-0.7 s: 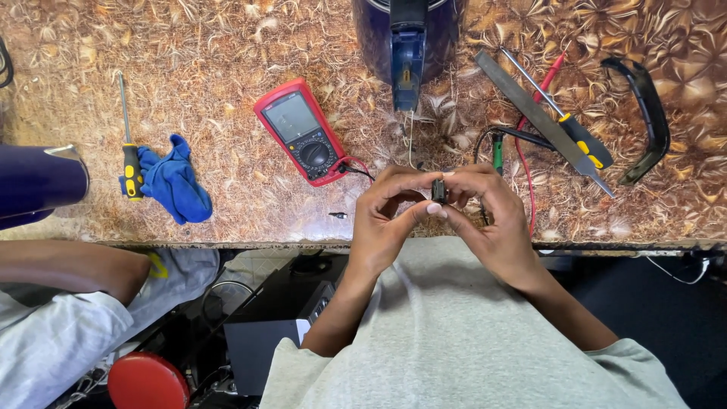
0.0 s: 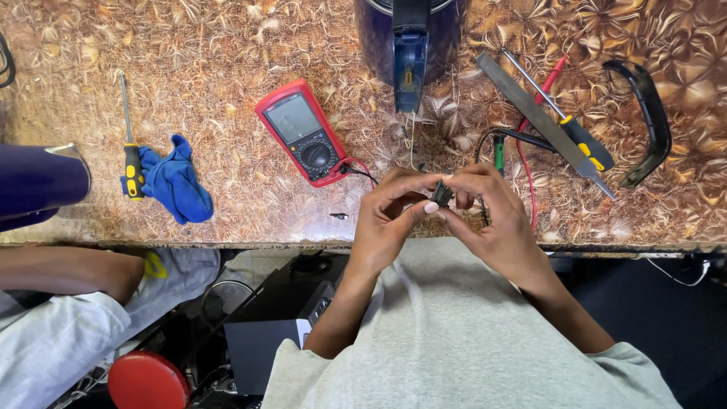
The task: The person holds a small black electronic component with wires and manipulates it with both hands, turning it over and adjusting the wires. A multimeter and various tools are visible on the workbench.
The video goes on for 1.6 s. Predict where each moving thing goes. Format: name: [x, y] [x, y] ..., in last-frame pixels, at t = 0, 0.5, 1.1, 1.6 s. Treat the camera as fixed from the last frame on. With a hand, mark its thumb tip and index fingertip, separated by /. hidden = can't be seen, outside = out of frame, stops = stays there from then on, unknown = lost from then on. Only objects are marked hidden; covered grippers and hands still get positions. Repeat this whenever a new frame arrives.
small black electronic component: [441, 194] [434, 192] [394, 186] [404, 186]
left hand: [435, 203]/[436, 173] [425, 195]/[428, 168] [409, 185]/[416, 176] [422, 182]/[421, 190]
right hand: [446, 212]/[447, 179] [442, 214]/[446, 182] [578, 150]/[596, 138] [434, 197]/[433, 166]

